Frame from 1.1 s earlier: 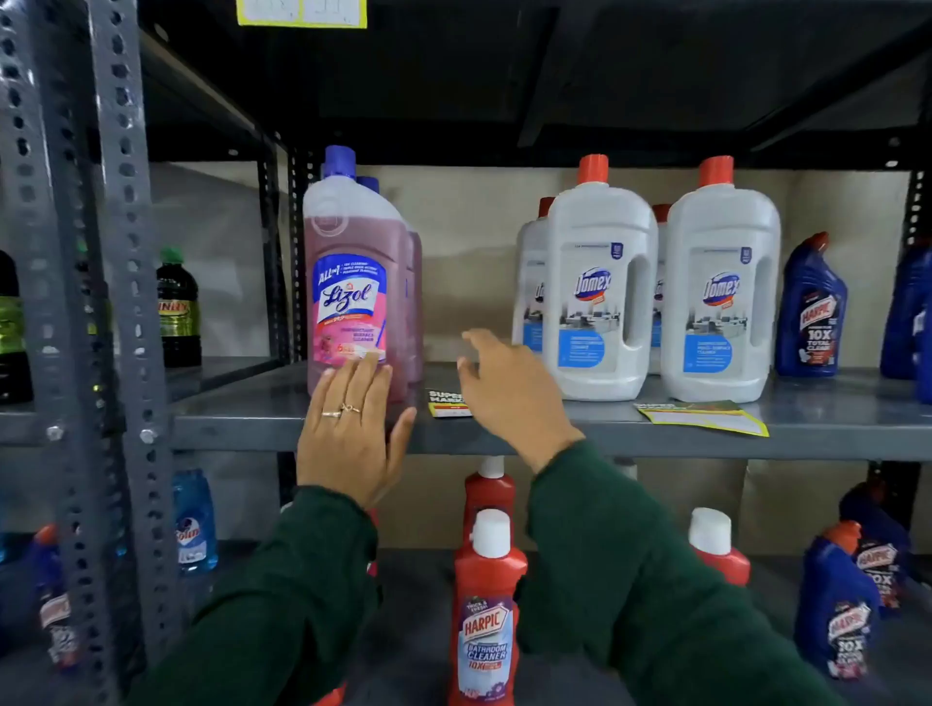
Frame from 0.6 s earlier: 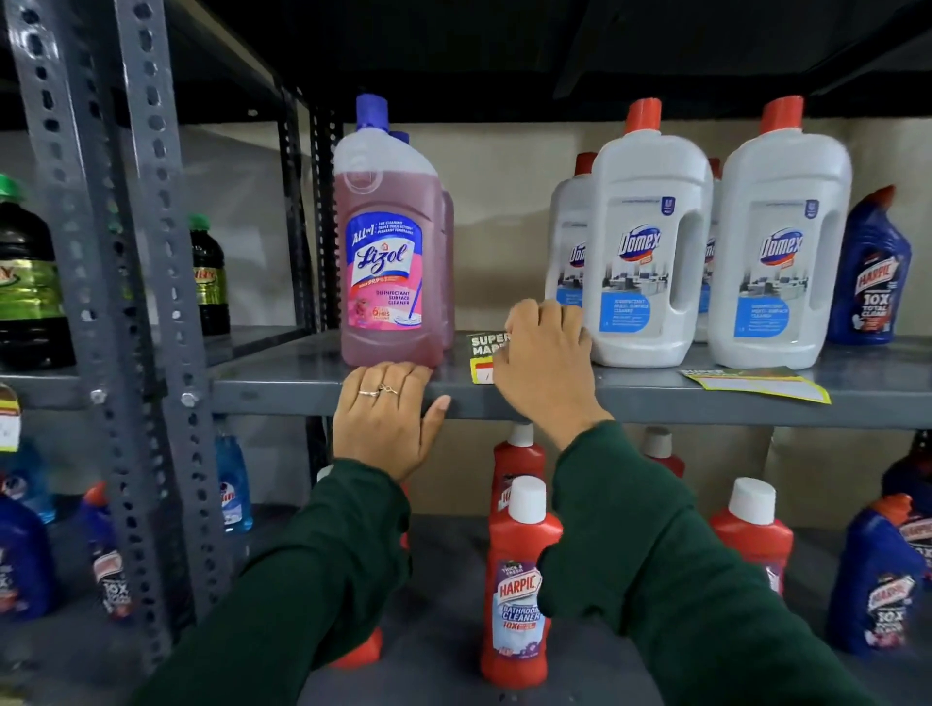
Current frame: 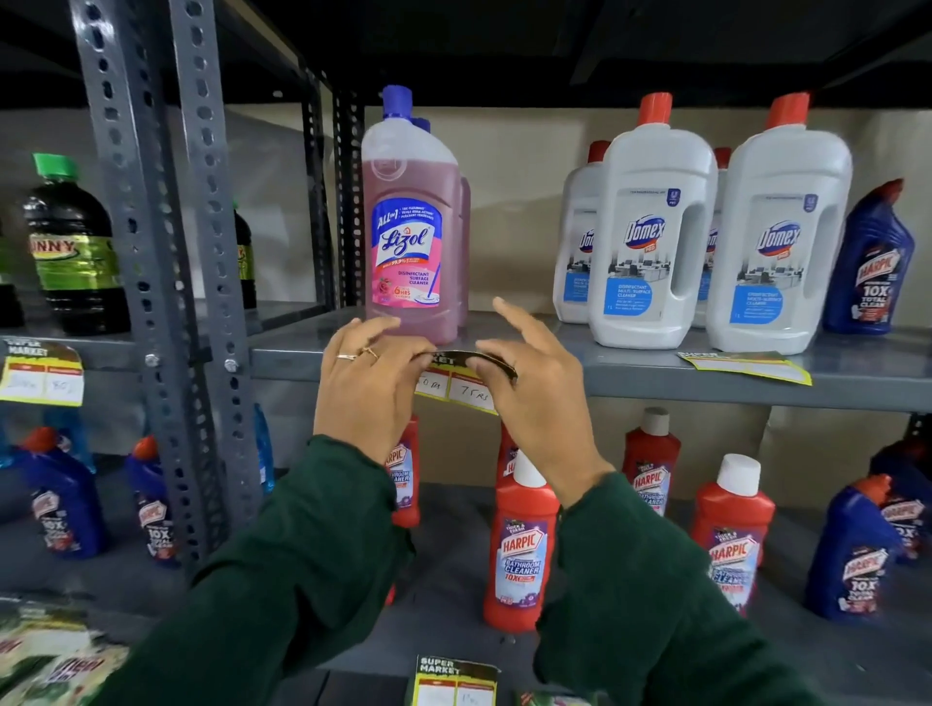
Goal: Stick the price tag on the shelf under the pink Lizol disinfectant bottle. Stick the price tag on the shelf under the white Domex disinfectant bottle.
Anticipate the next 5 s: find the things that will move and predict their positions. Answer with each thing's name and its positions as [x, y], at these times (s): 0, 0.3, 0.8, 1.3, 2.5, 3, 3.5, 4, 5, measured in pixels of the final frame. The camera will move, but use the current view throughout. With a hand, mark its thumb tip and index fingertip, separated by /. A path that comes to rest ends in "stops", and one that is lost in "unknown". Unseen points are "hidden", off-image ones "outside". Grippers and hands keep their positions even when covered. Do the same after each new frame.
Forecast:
yellow price tag (150/75): [454, 381] [424, 399] [417, 409] [419, 390] [397, 388] stops
yellow price tag (200/160): [746, 367] [746, 367] [746, 367] [746, 367] [746, 367] [709, 356] [745, 416] [715, 427] [702, 407]
left hand: [420, 348]/[418, 346] [391, 358]/[392, 367] [387, 370]/[388, 376] [391, 356]/[395, 347] [515, 342]/[533, 323] [661, 357]/[638, 379] [759, 377]/[725, 382] [721, 383]/[702, 390] [720, 366]/[697, 366]
right hand: [481, 360]/[477, 344] [453, 371]/[458, 376] [441, 374]/[450, 381] [437, 358]/[458, 338] [647, 320]/[630, 296] [743, 348]/[720, 342] [769, 386]/[762, 368] [760, 391]/[762, 396] [755, 363]/[747, 373]

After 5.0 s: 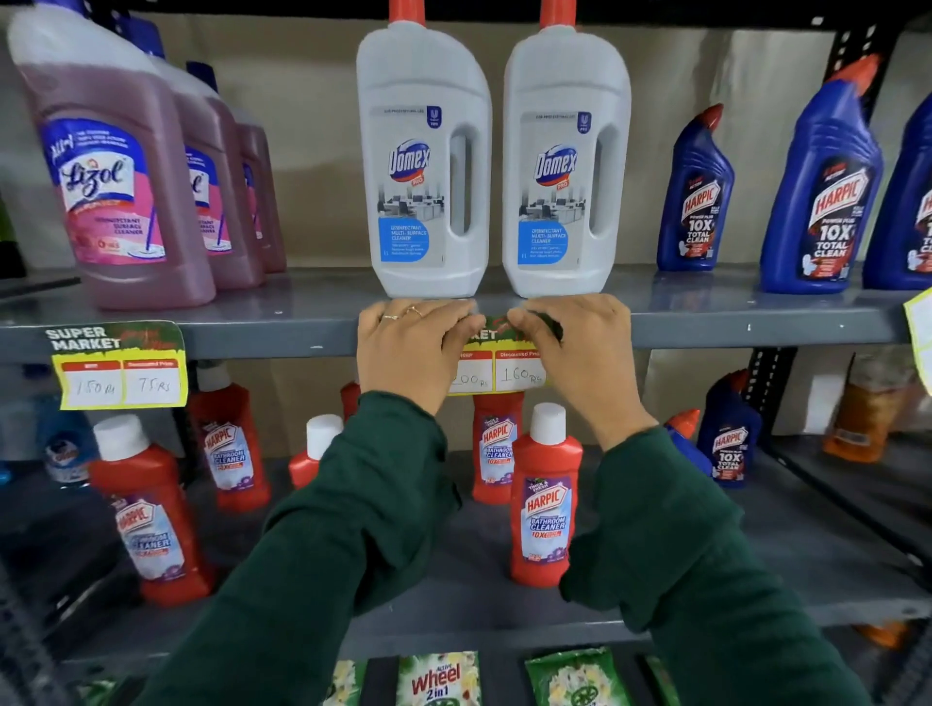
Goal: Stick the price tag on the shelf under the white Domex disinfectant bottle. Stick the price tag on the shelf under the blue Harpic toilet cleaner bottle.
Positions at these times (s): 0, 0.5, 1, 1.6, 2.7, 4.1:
yellow price tag (200/160): [495, 358] [495, 352] [434, 356] stops
yellow price tag (120/100): [922, 335] [922, 335] [922, 335] [893, 328] [902, 370] [891, 343]
left hand: [475, 314]/[467, 315] [429, 308]/[451, 295] [611, 278]/[609, 249] [857, 311]/[826, 303] [922, 343]/[903, 349] [910, 298]/[885, 297]
right hand: [513, 307]/[522, 319] [554, 313]/[539, 301] [748, 304]/[713, 256] outside outside outside

